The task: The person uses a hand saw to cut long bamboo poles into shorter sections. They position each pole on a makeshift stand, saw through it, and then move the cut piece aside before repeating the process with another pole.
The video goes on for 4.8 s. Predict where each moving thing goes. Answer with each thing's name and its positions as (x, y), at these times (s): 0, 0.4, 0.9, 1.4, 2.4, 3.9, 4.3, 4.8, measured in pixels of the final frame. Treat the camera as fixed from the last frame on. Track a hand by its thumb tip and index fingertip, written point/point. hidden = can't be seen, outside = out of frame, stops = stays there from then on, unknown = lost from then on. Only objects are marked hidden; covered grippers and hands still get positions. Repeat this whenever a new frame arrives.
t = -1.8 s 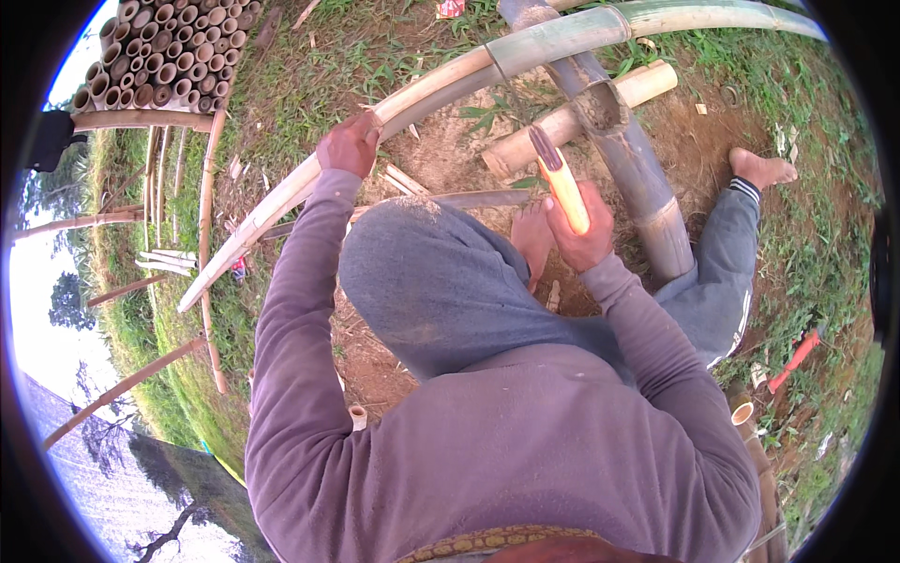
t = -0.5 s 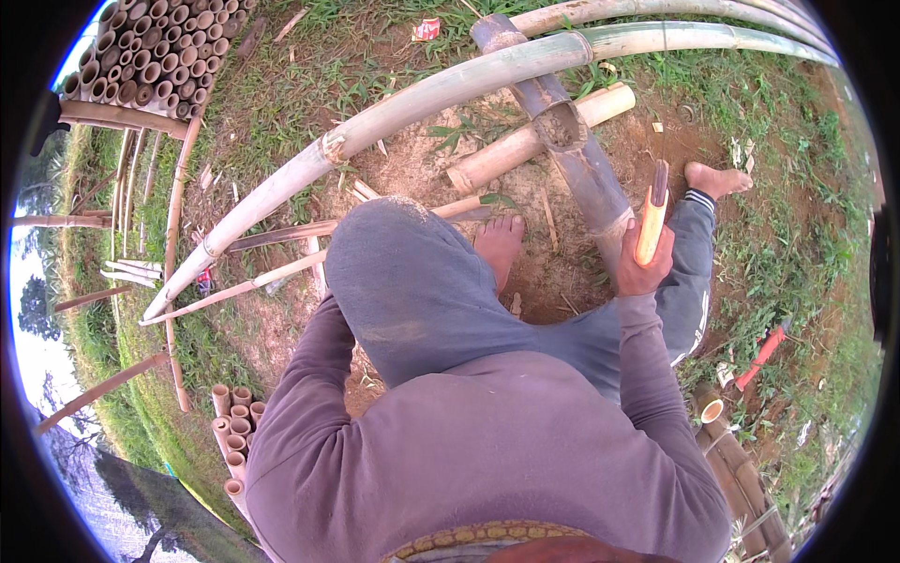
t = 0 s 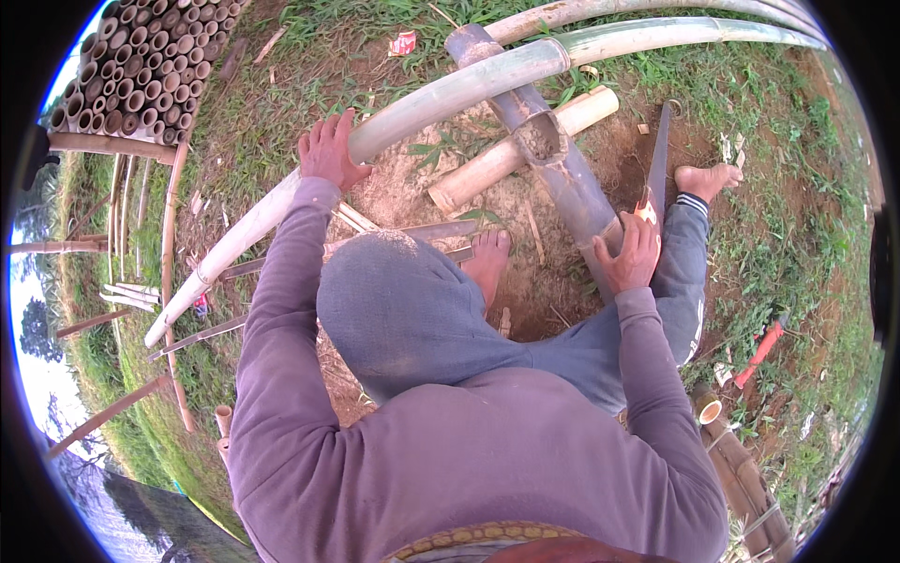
hand saw with orange handle: (654, 183) (646, 191) (646, 191) (646, 191) (653, 209) (482, 131) (475, 132) (473, 102)
long green bamboo pole: (457, 90) (470, 94) (476, 110) (479, 115) (466, 75) (463, 79) (477, 80) (482, 79)
dark bamboo stand with pale crosspiece: (551, 155) (549, 151) (538, 139) (538, 139) (533, 118) stops
left hand: (365, 167)/(350, 109) (371, 176)/(364, 140) (376, 180)/(368, 142) (382, 186)/(374, 147) (388, 136)/(379, 106) (353, 164)/(325, 113) (407, 130)/(395, 99) (408, 127)/(398, 98)
right hand: (599, 241)/(633, 210) (574, 255)/(615, 206) (553, 230)/(597, 183) (557, 229)/(599, 184) (642, 229)/(642, 230) (523, 197)/(543, 168) (523, 192)/(538, 163) (512, 148)/(525, 122)

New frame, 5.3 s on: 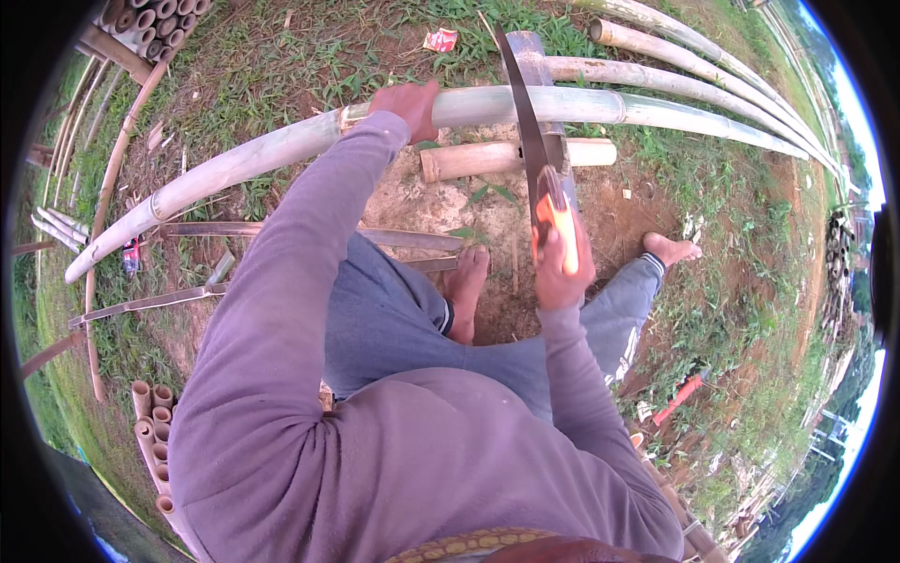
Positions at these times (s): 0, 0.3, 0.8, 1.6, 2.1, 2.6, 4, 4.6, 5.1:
hand saw with orange handle: (540, 169) (557, 199) (558, 178) (563, 159) (551, 149) (559, 161) (554, 133) (550, 125) (550, 159)
left hand: (430, 131)/(427, 98) (422, 131)/(419, 94) (421, 129)/(416, 93) (541, 48)/outside unknown
right hand: (551, 232)/(571, 211) (545, 272)/(571, 248) (537, 234)/(557, 211) (538, 196)/(555, 177) (532, 194)/(552, 174) (542, 191)/(563, 172) (546, 196)/(568, 173) (551, 193)/(565, 175) (554, 229)/(570, 208)

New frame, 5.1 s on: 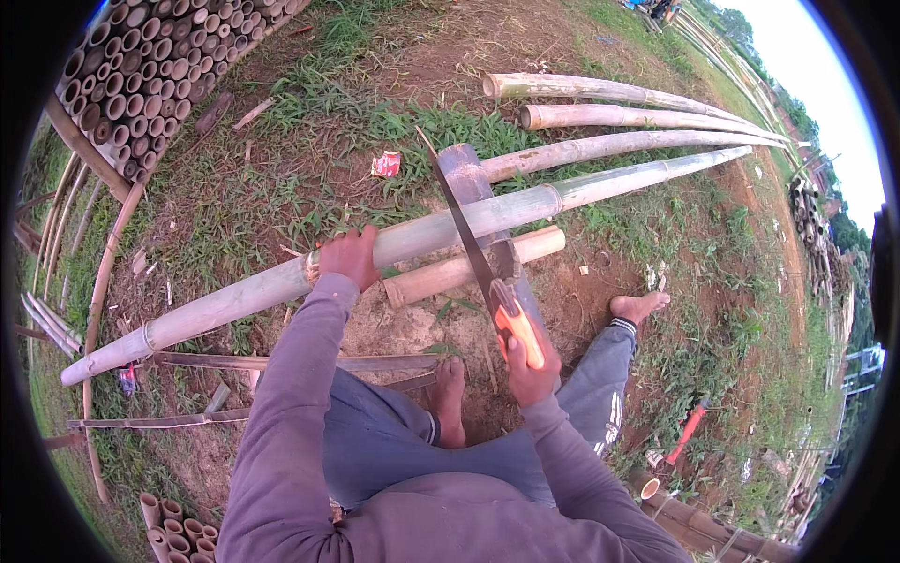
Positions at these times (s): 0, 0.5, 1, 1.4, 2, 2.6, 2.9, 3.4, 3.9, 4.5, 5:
hand saw with orange handle: (487, 279) (498, 311) (512, 346) (498, 323) (498, 324) (498, 329) (470, 237) (474, 241) (474, 232) stops
right hand: (507, 335)/(518, 311) (521, 367)/(531, 342) (531, 400)/(541, 373) (520, 390)/(533, 366) (523, 383)/(533, 357) (520, 387)/(531, 362) (484, 288)/(493, 266) (489, 289)/(508, 260) (494, 284)/(504, 261) (500, 290)/(510, 268) (496, 279)/(505, 258)

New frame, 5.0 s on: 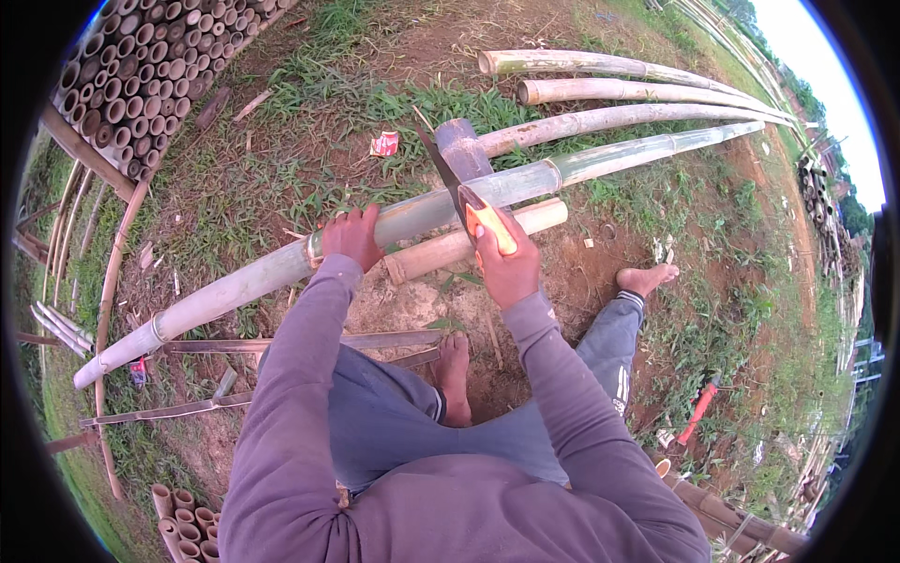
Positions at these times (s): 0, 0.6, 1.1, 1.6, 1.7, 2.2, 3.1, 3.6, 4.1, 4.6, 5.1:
hand saw with orange handle: (463, 200) (461, 206) (468, 225) (469, 222) (475, 220) (482, 242) (486, 210) (495, 224) (492, 209) (494, 209) (488, 238)
long green bamboo pole: (443, 207) (442, 205) (444, 205) (442, 208) (444, 213) (451, 214) (460, 187) (460, 194) (459, 191) (456, 191) (447, 202)
left hand: (376, 248)/(370, 210) (375, 247)/(370, 207) (375, 252)/(370, 212) (371, 260)/(360, 220) (373, 260)/(362, 222) (370, 254)/(364, 216) (382, 235)/(373, 199) (384, 241)/(374, 208) (379, 234)/(373, 199) (372, 243)/(365, 203) (368, 254)/(352, 212)
right hand: (488, 247)/(496, 226) (483, 254)/(494, 232) (489, 268)/(498, 246) (491, 262)/(503, 240) (497, 255)/(510, 233) (513, 292)/(522, 266) (507, 258)/(517, 236) (524, 279)/(528, 258) (511, 253)/(520, 231) (501, 255)/(514, 233) (488, 289)/(504, 269)

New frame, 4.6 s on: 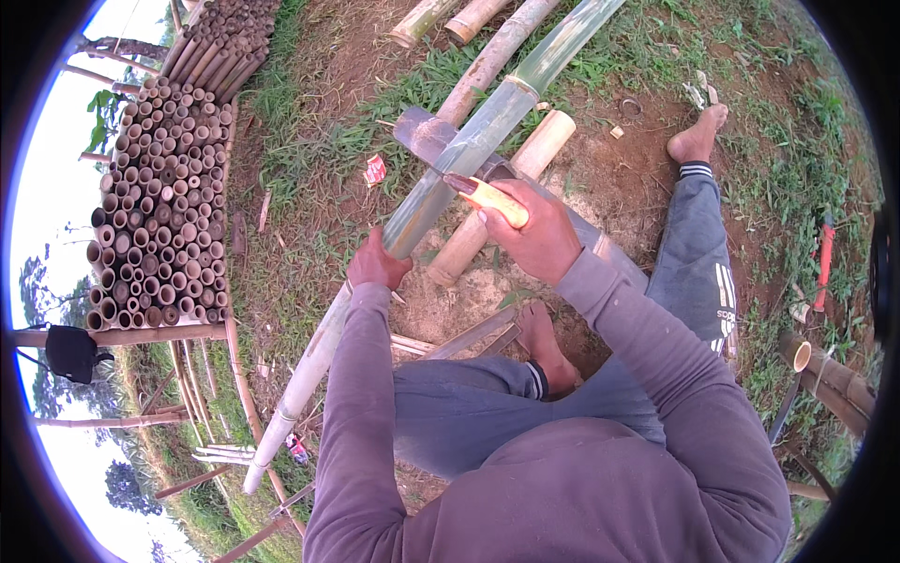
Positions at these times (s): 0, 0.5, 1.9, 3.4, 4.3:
hand saw with orange handle: (461, 186) (474, 217) (485, 230) (464, 206) (545, 287)
long green bamboo pole: (443, 176) (440, 190) (443, 190) (442, 190) (441, 198)
right hand: (494, 227)/(499, 193) (500, 267)/(512, 235) (510, 273)/(528, 256) (489, 246)/(510, 237) (569, 338)/(580, 317)

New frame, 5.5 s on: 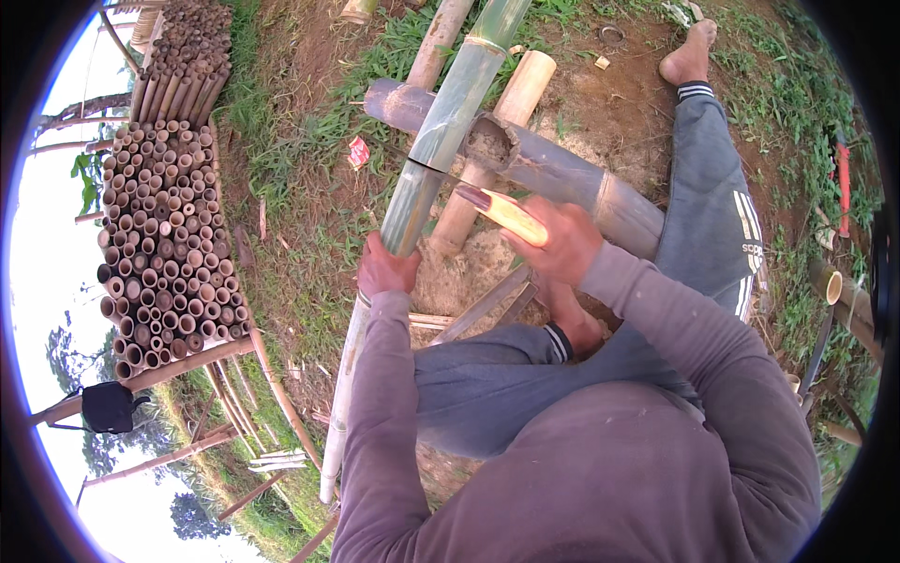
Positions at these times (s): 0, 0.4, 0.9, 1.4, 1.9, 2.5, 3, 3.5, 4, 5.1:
hand saw with orange handle: (474, 196) (544, 241) (541, 241) (534, 237) (525, 233) (529, 238) (497, 216) (479, 198) (542, 217) hidden
long green bamboo pole: (426, 166) (423, 170) (420, 170) (417, 171) (416, 170) (413, 170) (414, 168) (418, 167) (425, 173) (396, 406)
left hand: (414, 250)/(378, 234) (412, 257)/(375, 239) (410, 258)/(375, 241) (408, 257)/(371, 239) (408, 256)/(369, 237) (406, 256)/(369, 237) (406, 257)/(370, 235) (413, 255)/(377, 231) (413, 285)/(375, 251) (385, 411)/(389, 389)
right hand: (503, 235)/(518, 215) (577, 295)/(583, 266) (565, 294)/(574, 262) (557, 286)/(568, 259) (552, 280)/(560, 254) (549, 284)/(559, 258) (518, 258)/(532, 238) (505, 233)/(518, 213) (560, 227)/(569, 181) (523, 100)/(526, 109)

